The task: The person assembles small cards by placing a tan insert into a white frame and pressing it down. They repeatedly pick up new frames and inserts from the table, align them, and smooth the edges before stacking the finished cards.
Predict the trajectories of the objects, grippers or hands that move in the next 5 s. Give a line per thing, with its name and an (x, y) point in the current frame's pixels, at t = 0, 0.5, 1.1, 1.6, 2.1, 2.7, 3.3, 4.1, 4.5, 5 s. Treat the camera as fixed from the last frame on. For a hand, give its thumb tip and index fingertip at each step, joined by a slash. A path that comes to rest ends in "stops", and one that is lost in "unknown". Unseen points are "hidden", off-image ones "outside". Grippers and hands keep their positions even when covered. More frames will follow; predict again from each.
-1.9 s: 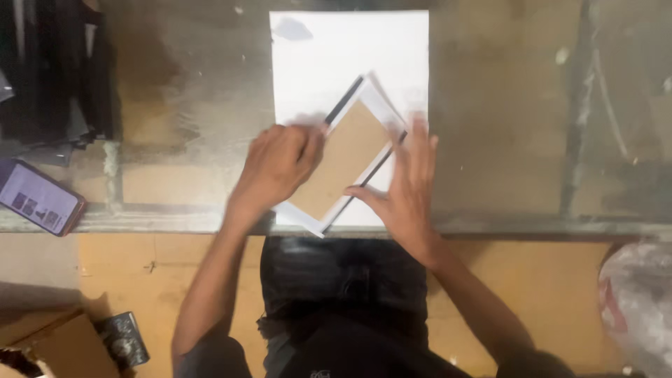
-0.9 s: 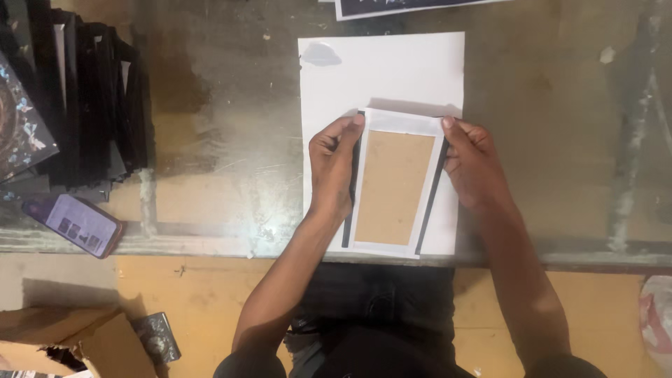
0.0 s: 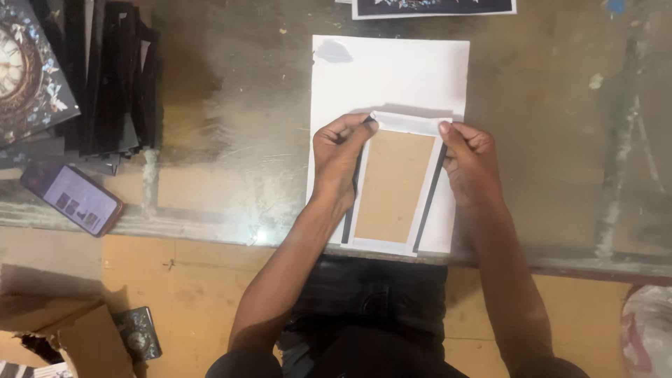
tan card with black and white border: (393, 184) (394, 182) (385, 173) (385, 176) (381, 188) (377, 187) (376, 187) (423, 167) (414, 175) (405, 177)
left hand: (375, 127)/(376, 121) (361, 129)/(365, 123) (369, 149)/(382, 133) (365, 144)/(380, 135) (411, 35)/(411, 21) (460, 81)/(485, 58) (412, 126)/(398, 111) (380, 132)/(394, 153) (373, 130)/(388, 134) (372, 140)/(376, 129)
right hand: (444, 128)/(432, 132) (435, 143)/(433, 120) (399, 186)/(402, 113) (393, 177)/(394, 131) (392, 185)/(392, 148) (387, 184)/(455, 127) (368, 229)/(441, 163) (468, 139)/(446, 133) (479, 136)/(462, 169) (445, 141)/(432, 136)

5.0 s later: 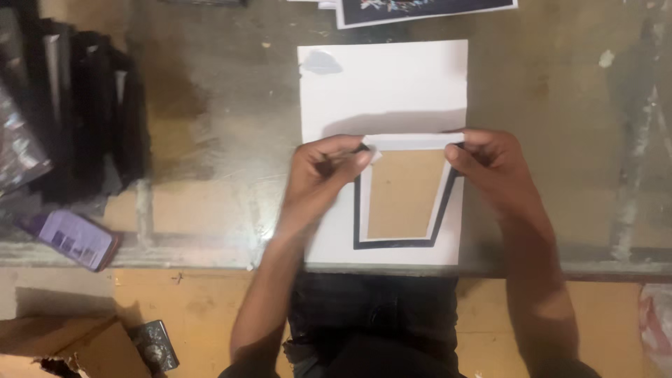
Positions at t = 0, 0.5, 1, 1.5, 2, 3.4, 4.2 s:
tan card with black and white border: (405, 192) (413, 195) (399, 188) (394, 196) (384, 191) (375, 179) outside
left hand: (369, 158)/(372, 144) (367, 154)/(372, 139) (375, 158)/(385, 121) (372, 160)/(381, 150) (423, 66)/(441, 26) (413, 138)/(396, 109) outside
right hand: (447, 151)/(433, 146) (449, 159)/(442, 130) (430, 159)/(432, 145) (404, 185)/(401, 134) (402, 174)/(405, 139) (390, 214)/(437, 119) (408, 179)/(461, 123)

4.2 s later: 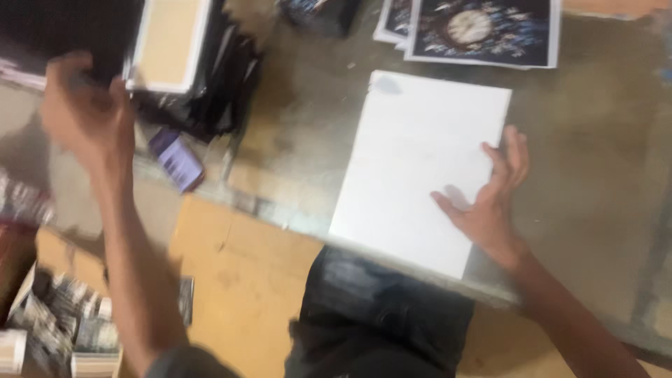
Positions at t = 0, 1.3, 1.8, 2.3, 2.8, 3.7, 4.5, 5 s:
tan card with black and white border: hidden (411, 223) (425, 193) (428, 184) (426, 188) (397, 199) (405, 228) (436, 169)
left hand: (115, 72)/(96, 63) (399, 204)/(423, 182) (400, 173)/(420, 146) (413, 182)/(430, 162) (427, 178)/(430, 155) (387, 179)/(376, 185) (377, 221)/(424, 203) (401, 157)/(434, 130)
right hand: (435, 194)/(488, 149) (464, 219)/(461, 194) (475, 181)/(461, 161) (435, 195)/(445, 161) (431, 203)/(480, 148) (418, 222)/(497, 184) (444, 230)/(445, 207) (463, 165)/(459, 143)

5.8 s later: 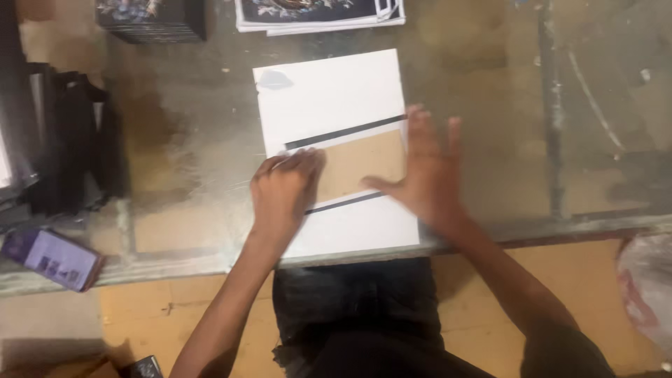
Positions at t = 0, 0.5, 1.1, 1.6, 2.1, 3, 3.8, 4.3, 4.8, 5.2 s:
tan card with black and white border: (355, 168) (361, 164) (364, 168) (363, 196) (374, 210) (373, 200) (362, 215) (360, 210) (358, 208) (361, 215)
left hand: (320, 164)/(324, 157) (371, 189)/(336, 135) (354, 144)/(328, 129) (339, 190)/(342, 180) (322, 153)/(347, 155) (333, 161)/(342, 151) (345, 184)/(348, 177) (404, 71)/(385, 42) (406, 93)/(407, 45) (431, 134)/(459, 111)
right hand: (368, 183)/(417, 112) (379, 172)/(392, 119) (356, 207)/(415, 138) (403, 184)/(406, 149) (417, 139)/(400, 149) (404, 159)/(399, 143) (370, 210)/(365, 161) (369, 202)/(367, 166) (366, 195)/(423, 131) (365, 199)/(444, 138)

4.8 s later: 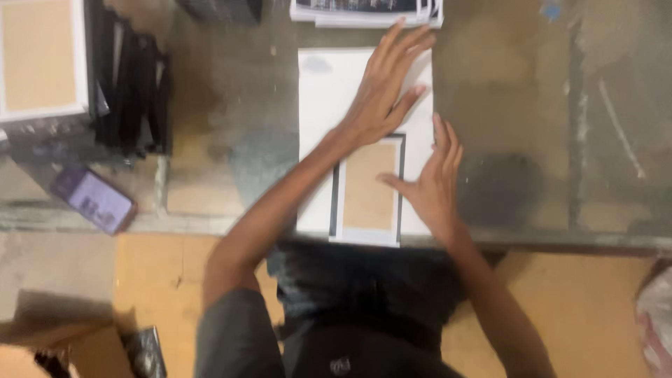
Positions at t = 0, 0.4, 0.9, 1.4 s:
tan card with black and white border: (370, 187) (372, 194) (374, 186) (411, 179)
left hand: (423, 81)/(427, 39) (442, 126)/(469, 105) (406, 126)/(384, 125) (389, 155)/(395, 155)
right hand: (378, 177)/(435, 119) (376, 182)/(454, 126) (379, 207)/(452, 142) (454, 158)/(446, 150)

